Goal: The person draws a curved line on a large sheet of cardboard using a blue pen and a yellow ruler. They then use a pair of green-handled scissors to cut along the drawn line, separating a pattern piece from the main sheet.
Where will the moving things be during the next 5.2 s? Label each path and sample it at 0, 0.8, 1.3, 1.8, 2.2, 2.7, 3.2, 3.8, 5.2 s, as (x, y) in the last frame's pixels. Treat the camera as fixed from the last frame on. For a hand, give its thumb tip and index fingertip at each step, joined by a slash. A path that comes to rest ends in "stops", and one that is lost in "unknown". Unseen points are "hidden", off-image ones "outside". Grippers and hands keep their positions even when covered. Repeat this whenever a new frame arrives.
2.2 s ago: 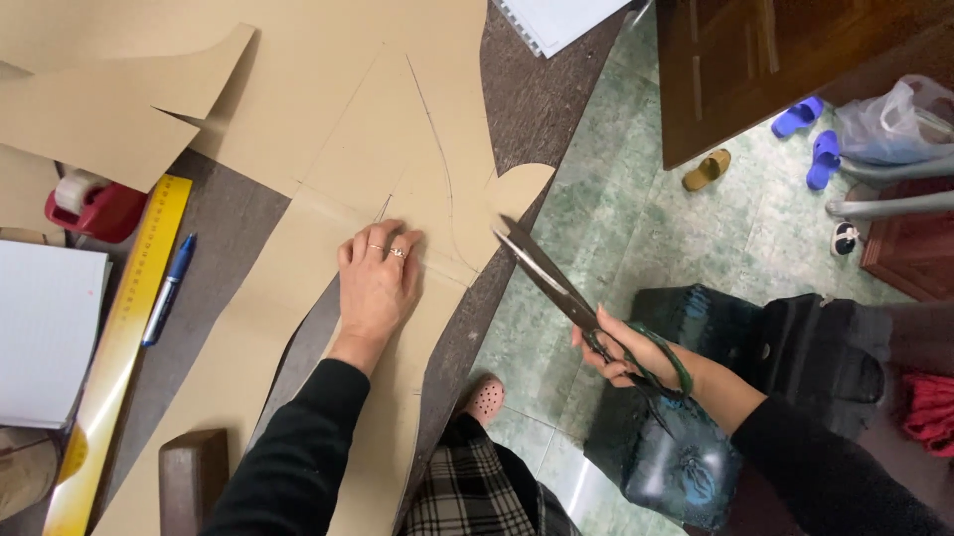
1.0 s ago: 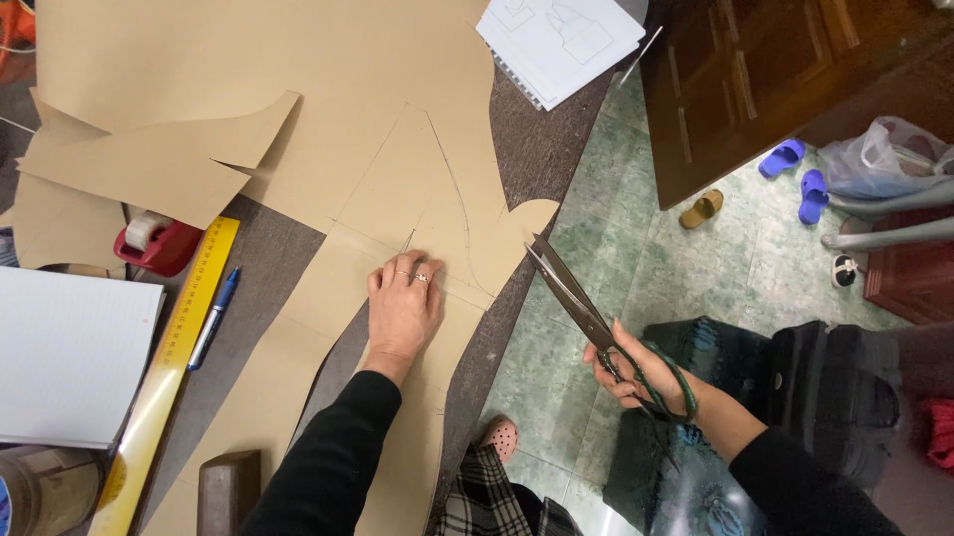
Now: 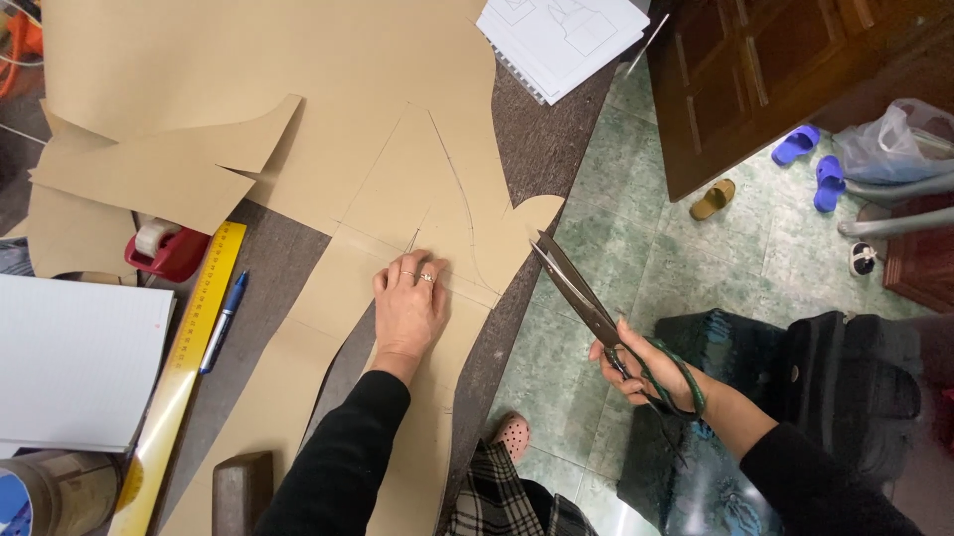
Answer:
green-handled scissors: (607, 332) (604, 333) (600, 333) (595, 320) (573, 225) (514, 126) (494, 108) (490, 110) (483, 118)
left hand: (438, 284)/(443, 267) (437, 286)/(443, 267) (436, 285)/(443, 267) (435, 285)/(442, 268) (438, 280)/(444, 262) (444, 281)/(443, 261) (439, 275)/(439, 254) (466, 271)/(461, 248) (451, 273)/(440, 249)
right hand: (621, 314)/(593, 356) (618, 317)/(593, 357) (615, 319)/(587, 357) (605, 319)/(587, 352) (562, 252)/(582, 235) (531, 154)/(527, 120) (518, 132)/(505, 100) (514, 132)/(495, 96) (509, 136)/(494, 102)

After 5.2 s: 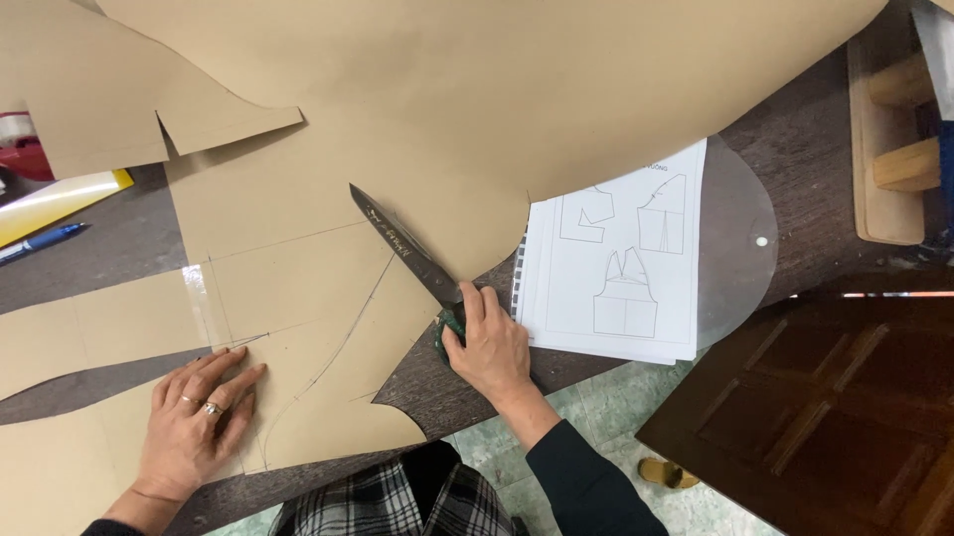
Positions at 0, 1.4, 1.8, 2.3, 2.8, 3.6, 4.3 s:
green-handled scissors: (441, 287) (447, 290) (451, 290) (477, 327) (427, 527) outside outside
left hand: (248, 398)/(257, 371) (230, 388)/(257, 370) (235, 388)/(257, 367) (233, 396)/(253, 369) (255, 416)/(274, 375) (229, 406)/(258, 380) (226, 405)/(260, 389)
right hand: (448, 325)/(464, 286) (452, 330)/(462, 287) (455, 330)/(464, 287) (481, 363)/(488, 333) (428, 532)/(405, 528) outside outside

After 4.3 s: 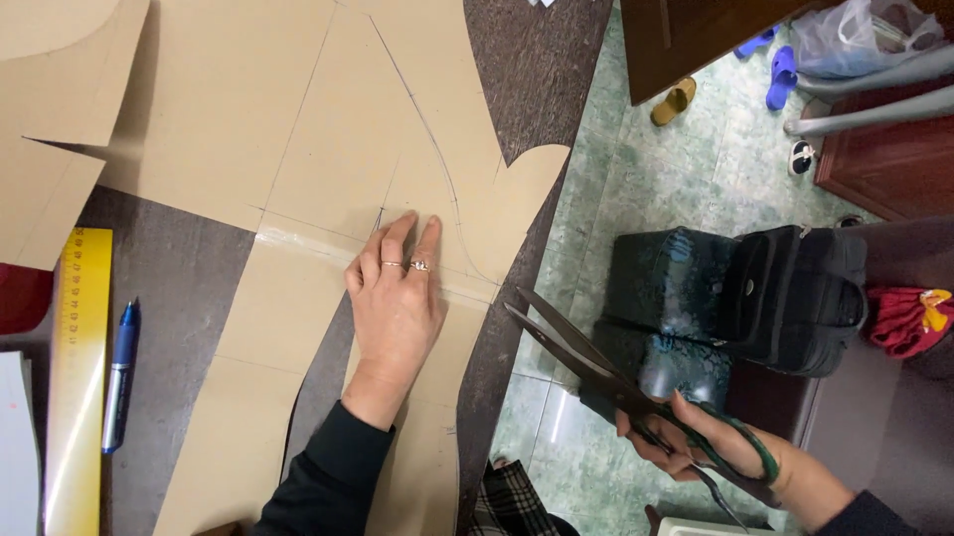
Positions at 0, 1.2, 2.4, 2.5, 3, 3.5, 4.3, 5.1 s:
green-handled scissors: (632, 399) (592, 351) (594, 340) (593, 340) (593, 341) (594, 345) (594, 347) (587, 356)
right hand: (682, 388)/(617, 432) (617, 384)/(584, 382) (597, 362)/(593, 325) (597, 364)/(593, 324) (598, 367)/(589, 330) (599, 372)/(589, 336) (598, 372)/(600, 332) (597, 376)/(589, 356)

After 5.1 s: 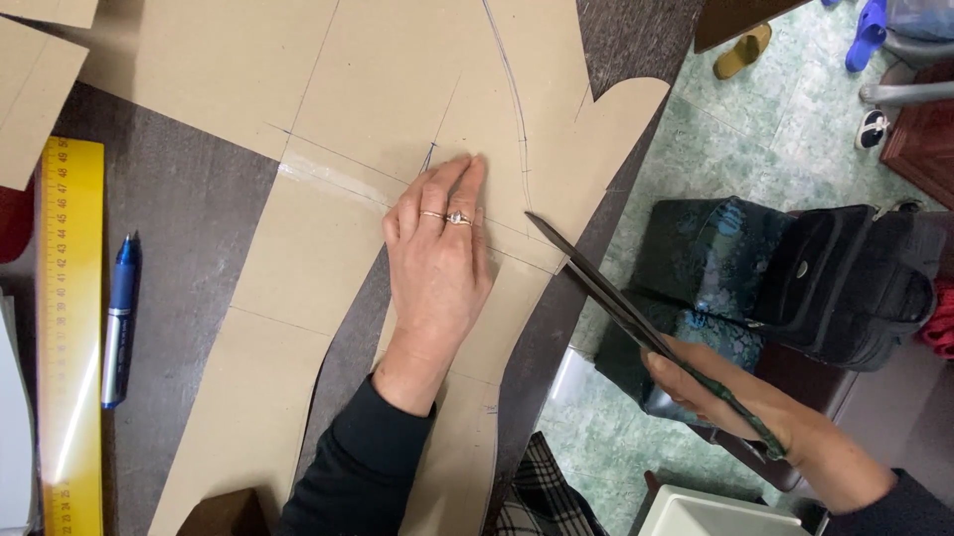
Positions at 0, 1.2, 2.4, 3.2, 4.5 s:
green-handled scissors: (647, 337) (641, 331) (632, 339) (620, 347) (611, 349)
right hand: (663, 362)/(645, 335) (645, 366)/(632, 312) (640, 367)/(632, 341) (628, 361)/(631, 398) (614, 375)/(623, 406)

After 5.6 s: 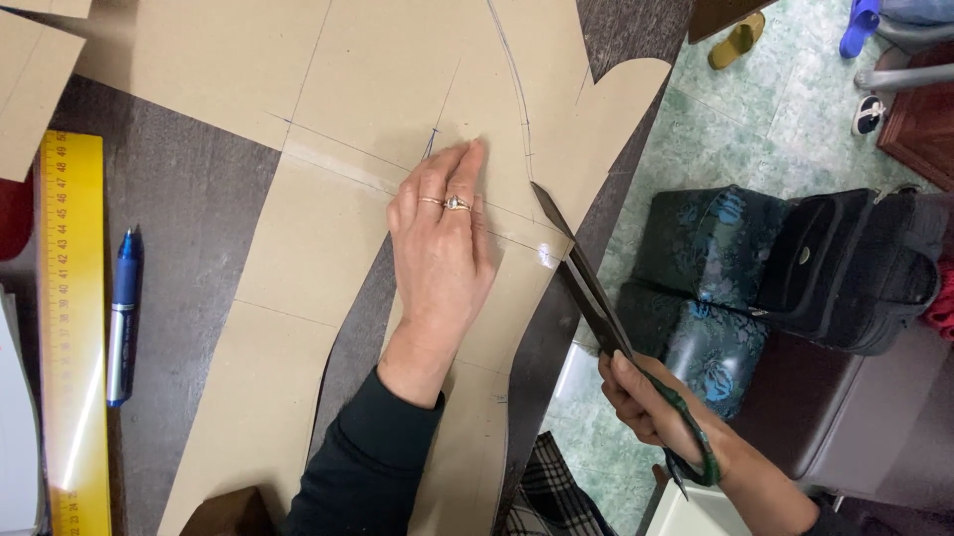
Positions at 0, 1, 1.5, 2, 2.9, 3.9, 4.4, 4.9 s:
green-handled scissors: (613, 338) (602, 344) (597, 346) (587, 338) (570, 339) (555, 321) (549, 317) (547, 305)
left hand: (476, 196)/(478, 142) (485, 211)/(505, 176) (482, 212)/(506, 178) (475, 219)/(500, 171) stops
right hand: (613, 364)/(621, 395) (605, 372)/(608, 403) (598, 372)/(607, 405) (585, 364)/(579, 388) (562, 369)/(571, 403) (543, 345)/(555, 394) (534, 340)/(551, 393) (532, 327)/(533, 382)

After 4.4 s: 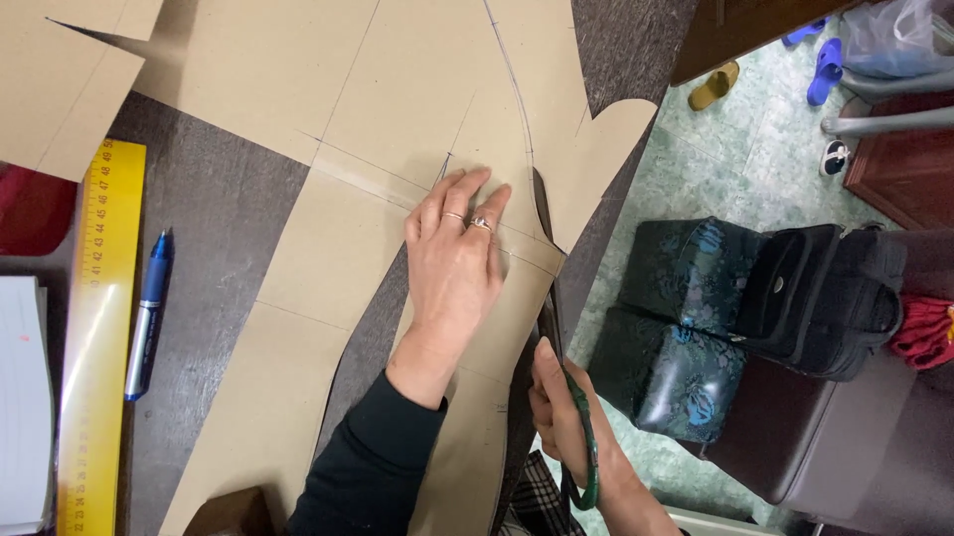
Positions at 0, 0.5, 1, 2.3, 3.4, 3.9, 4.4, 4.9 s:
green-handled scissors: (550, 326) (549, 314) (548, 310) (560, 290) (562, 275) (564, 275) (566, 269) (568, 267)
right hand: (536, 347)/(551, 397) (535, 334)/(534, 387) (530, 329)/(548, 387) (546, 306)/(559, 357) (554, 288)/(548, 338) (551, 289)/(557, 340) (553, 283)/(565, 332) (552, 282)/(576, 329)

